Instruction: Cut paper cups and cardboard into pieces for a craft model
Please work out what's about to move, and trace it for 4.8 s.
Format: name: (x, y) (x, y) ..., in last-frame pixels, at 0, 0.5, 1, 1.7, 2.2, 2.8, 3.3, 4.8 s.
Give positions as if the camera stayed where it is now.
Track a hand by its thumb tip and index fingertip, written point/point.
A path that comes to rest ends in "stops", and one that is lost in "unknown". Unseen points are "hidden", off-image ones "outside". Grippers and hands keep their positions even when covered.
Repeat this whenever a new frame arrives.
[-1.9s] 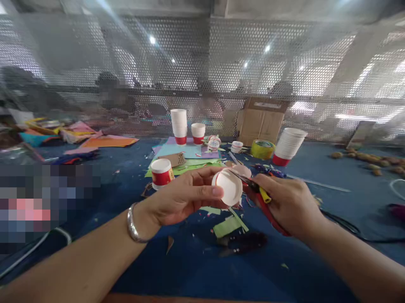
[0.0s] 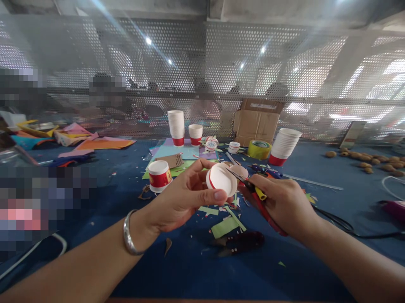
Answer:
shallow white paper cup base: (222, 182) (223, 185) (221, 181) (226, 189) (225, 193) (224, 198) (223, 200) (226, 187)
red and yellow handled scissors: (253, 191) (253, 193) (251, 192) (252, 195) (253, 197) (253, 200) (253, 202) (252, 192)
left hand: (228, 197)/(221, 173) (231, 201)/(217, 179) (228, 192)/(216, 177) (233, 205)/(219, 183) (227, 206)/(222, 189) (225, 211)/(223, 191) (220, 210)/(226, 191) (231, 198)/(222, 179)
right hand: (247, 185)/(251, 192) (248, 187)/(247, 191) (247, 187)/(249, 194) (253, 188)/(252, 197) (253, 192)/(244, 189) (252, 194)/(244, 194) (251, 196)/(244, 196) (252, 188)/(241, 181)

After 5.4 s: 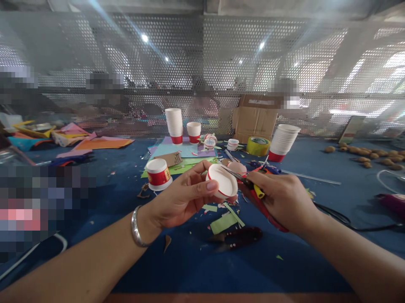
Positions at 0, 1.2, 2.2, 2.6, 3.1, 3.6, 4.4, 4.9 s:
shallow white paper cup base: (222, 182) (223, 191) (220, 177) (224, 183) (220, 181) (221, 183) (222, 188) (222, 190)
left hand: (220, 184)/(222, 175) (219, 195)/(221, 182) (227, 194)/(216, 175) (234, 204)/(219, 179) (225, 192)/(219, 178) (225, 199)/(219, 178) (227, 202)/(216, 185) (226, 203)/(217, 183)

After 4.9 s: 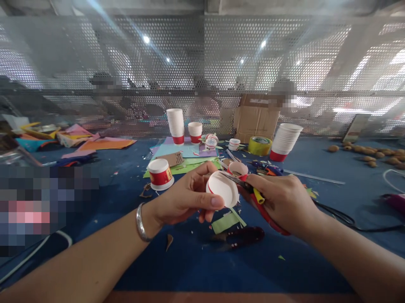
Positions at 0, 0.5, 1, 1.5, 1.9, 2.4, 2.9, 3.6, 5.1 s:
shallow white paper cup base: (223, 189) (221, 188) (219, 189) (220, 181) (224, 186) (224, 188) (222, 189) (222, 190) (221, 193)
left hand: (227, 203)/(218, 183) (222, 197)/(218, 185) (218, 199)/(215, 186) (220, 180)/(220, 168) (224, 190)/(221, 177) (220, 187)/(221, 178) (216, 187)/(222, 182) (215, 183)/(227, 183) (216, 183)/(229, 188)
right hand: (251, 188)/(244, 185) (250, 185)/(243, 184) (245, 189)/(244, 189) (250, 184)/(244, 184) (249, 185)/(247, 189) (248, 186)/(249, 192) (250, 187)/(241, 185) (249, 189)/(240, 182) (247, 190)/(237, 183)

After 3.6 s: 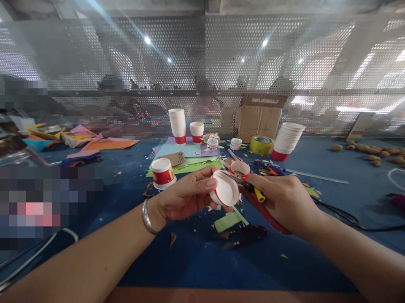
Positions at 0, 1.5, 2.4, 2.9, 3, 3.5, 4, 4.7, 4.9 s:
shallow white paper cup base: (225, 189) (224, 191) (214, 178) (204, 198) stops
red and yellow handled scissors: (253, 192) (252, 192) (260, 181) (267, 172) (268, 171) (287, 163) (272, 172) (254, 182) (252, 185)
red and white paper cup with gold emblem: (163, 173) (163, 173) (163, 173) (163, 173) (163, 173) (165, 178) (183, 147) (220, 160) (215, 155)
left hand: (218, 182)/(229, 182) (219, 182)/(232, 187) (208, 178)/(222, 165) (212, 184)/(216, 179) (198, 164)/(202, 162) (179, 166)/(174, 150) (187, 155)/(176, 141) (216, 165)/(215, 164) (214, 164)/(211, 158)
right hand: (251, 188)/(243, 181) (249, 189)/(240, 182) (241, 180)/(262, 189) (243, 172)/(273, 193) (245, 172)/(274, 194) (264, 156)/(264, 167) unknown

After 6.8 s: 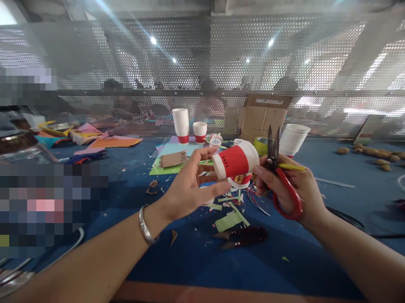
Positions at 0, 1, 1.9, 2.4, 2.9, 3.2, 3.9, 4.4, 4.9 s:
red and yellow handled scissors: (276, 168) (245, 192) (246, 193) (245, 194) (245, 189) (245, 191) stops
red and white paper cup with gold emblem: (235, 161) (217, 152) (218, 153) (219, 156) (231, 161) (231, 163) (233, 165) stops
left hand: (229, 182)/(222, 153) (220, 171)/(205, 154) (218, 174)/(204, 156) (218, 175)/(208, 158) (231, 180)/(214, 164) (226, 181)/(217, 167) (229, 184)/(221, 168) (225, 168)/(216, 167) (231, 177)/(218, 173)
right hand: (254, 170)/(258, 169) (227, 204)/(233, 201) (226, 199)/(242, 209) (227, 196)/(243, 214) (231, 189)/(250, 214) (225, 196)/(247, 212) (226, 193)/(249, 214) (223, 197)/(242, 207) (223, 196)/(244, 208)

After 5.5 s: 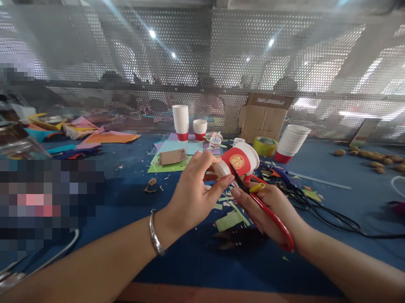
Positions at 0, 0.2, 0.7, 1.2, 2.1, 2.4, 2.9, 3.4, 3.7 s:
red and white paper cup with gold emblem: (237, 162) (239, 163) (243, 160) (241, 152) (241, 160) (238, 157) (239, 162) stops
left hand: (232, 178)/(224, 168) (233, 180)/(228, 171) (227, 160)/(222, 169) (230, 164)/(217, 159) (233, 170)/(220, 164) (234, 174)/(222, 163) (231, 166)/(218, 165) (228, 161)/(220, 164) (229, 166)/(219, 166)
right hand: (227, 196)/(243, 206) (228, 196)/(245, 210) (231, 193)/(237, 204) (230, 194)/(228, 191) (228, 194)/(239, 205) (228, 193)/(237, 200) (230, 189)/(245, 208) (227, 196)/(241, 207) (228, 195)/(238, 205)

